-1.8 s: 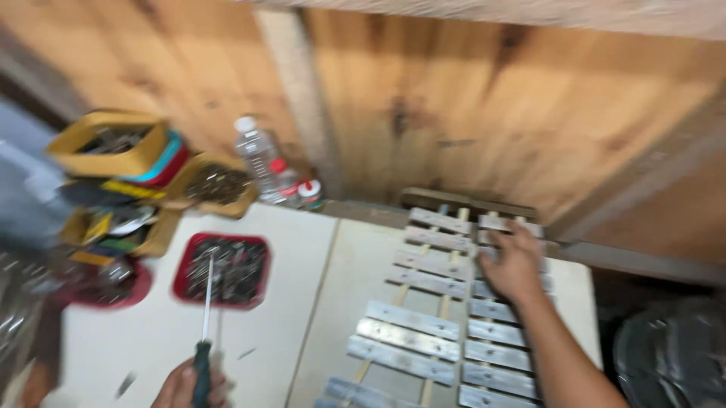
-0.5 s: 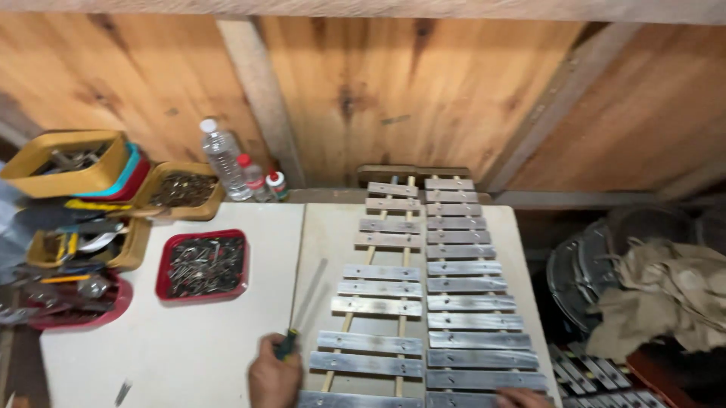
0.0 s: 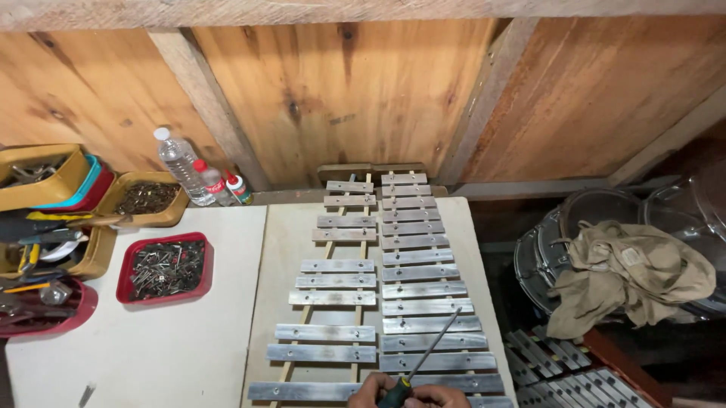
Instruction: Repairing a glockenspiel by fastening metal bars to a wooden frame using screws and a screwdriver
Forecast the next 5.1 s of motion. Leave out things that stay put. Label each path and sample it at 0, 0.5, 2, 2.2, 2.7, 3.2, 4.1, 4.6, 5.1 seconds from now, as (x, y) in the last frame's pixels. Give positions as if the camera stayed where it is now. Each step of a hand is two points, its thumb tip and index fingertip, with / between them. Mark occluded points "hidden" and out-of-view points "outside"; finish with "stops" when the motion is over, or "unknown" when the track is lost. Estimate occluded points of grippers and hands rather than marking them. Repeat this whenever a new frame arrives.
green and yellow handled screwdriver: (411, 376) (252, 369) (214, 402) (212, 403) (240, 406) (241, 397) outside stops
left hand: (411, 390)/(396, 395) (269, 391)/(271, 397) outside outside outside outside/(235, 404) outside stops
right hand: (408, 399)/(403, 393) (545, 396)/(533, 392) (507, 392)/(511, 391) (506, 393)/(509, 390) (512, 396)/(504, 407) (510, 399)/outside outside stops

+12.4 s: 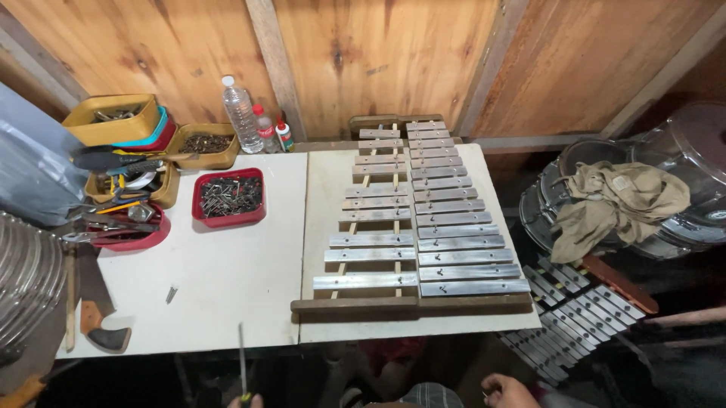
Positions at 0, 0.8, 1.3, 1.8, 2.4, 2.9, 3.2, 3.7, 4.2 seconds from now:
green and yellow handled screwdriver: (244, 383) (398, 289) (348, 237) (358, 125) (366, 125) stops
left hand: (268, 382)/(260, 378) (406, 298)/(397, 305) (363, 247)/(355, 246) (358, 133)/(353, 142) (364, 135)/(367, 127) stops
right hand: (490, 397)/(483, 387) (484, 294)/(476, 291) (475, 256)/(470, 253) (457, 196)/(457, 191) (456, 169)/(457, 164) (475, 188)/(476, 182) stops

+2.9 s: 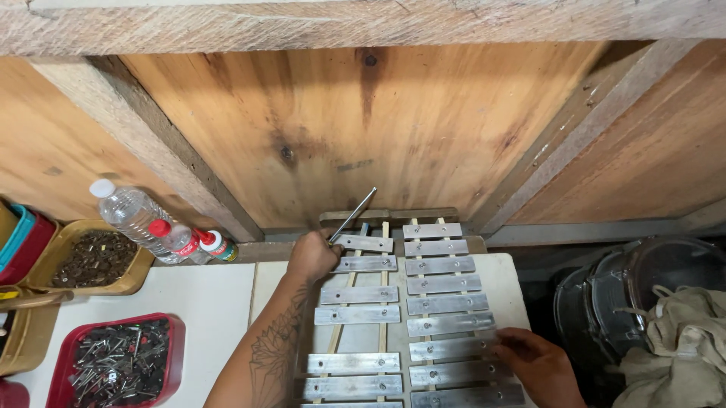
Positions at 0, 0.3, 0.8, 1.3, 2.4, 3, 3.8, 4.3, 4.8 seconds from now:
green and yellow handled screwdriver: (340, 230) (343, 230) (344, 230) (343, 231) (342, 231) (325, 232) (329, 245) (310, 247) (285, 312)
left hand: (338, 247)/(338, 231) (342, 247)/(340, 234) (339, 250)/(344, 230) (339, 250)/(340, 240) (336, 251)/(339, 245) (330, 252)/(327, 247) (328, 275)/(332, 259) (312, 269)/(316, 255) (288, 356)/(279, 314)
right hand: (498, 349)/(499, 334) (495, 351)/(497, 336) (497, 352)/(499, 335) (497, 350)/(497, 333) (496, 352)/(498, 335) (485, 351)/(487, 336) (488, 353)/(488, 338) (486, 351)/(485, 338) (395, 236)/(393, 232)

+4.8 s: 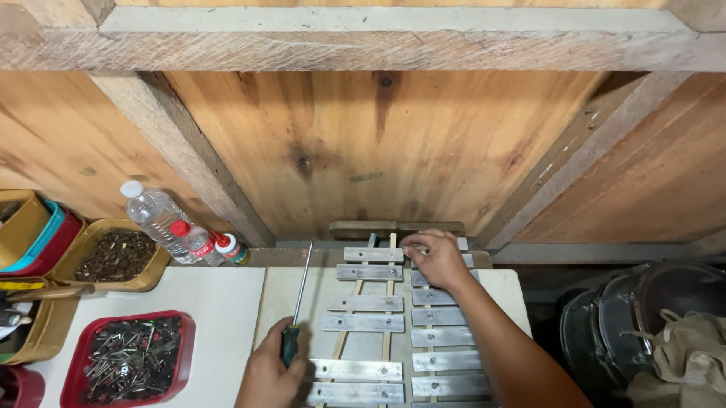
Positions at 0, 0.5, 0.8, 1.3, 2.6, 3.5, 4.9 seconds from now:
green and yellow handled screwdriver: (296, 316) (282, 336) (284, 336) (282, 337) (373, 233) hidden hidden
left hand: (297, 359)/(290, 317) (271, 382)/(270, 339) (276, 380)/(272, 337) (270, 383)/(270, 339) (375, 238)/(370, 228) (406, 208)/(396, 215) (407, 214)/(414, 215)

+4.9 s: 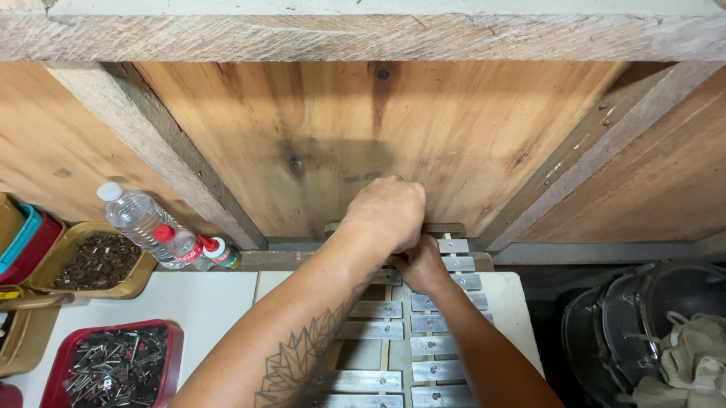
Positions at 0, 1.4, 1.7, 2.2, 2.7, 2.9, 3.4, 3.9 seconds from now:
left hand: (405, 219)/(413, 220) (406, 210)/(411, 217) (417, 203)/(425, 214) (411, 207)/(411, 203) (406, 200)/(403, 195) (411, 206)/(415, 202) (414, 215)/(423, 207) (418, 200)/(413, 201)
right hand: (393, 258)/(398, 252) (395, 254)/(396, 258) (405, 247)/(407, 263) (390, 253)/(393, 254) (390, 253)/(391, 254) (395, 255)/(398, 258) (396, 249)/(399, 256) (391, 252)/(388, 249)

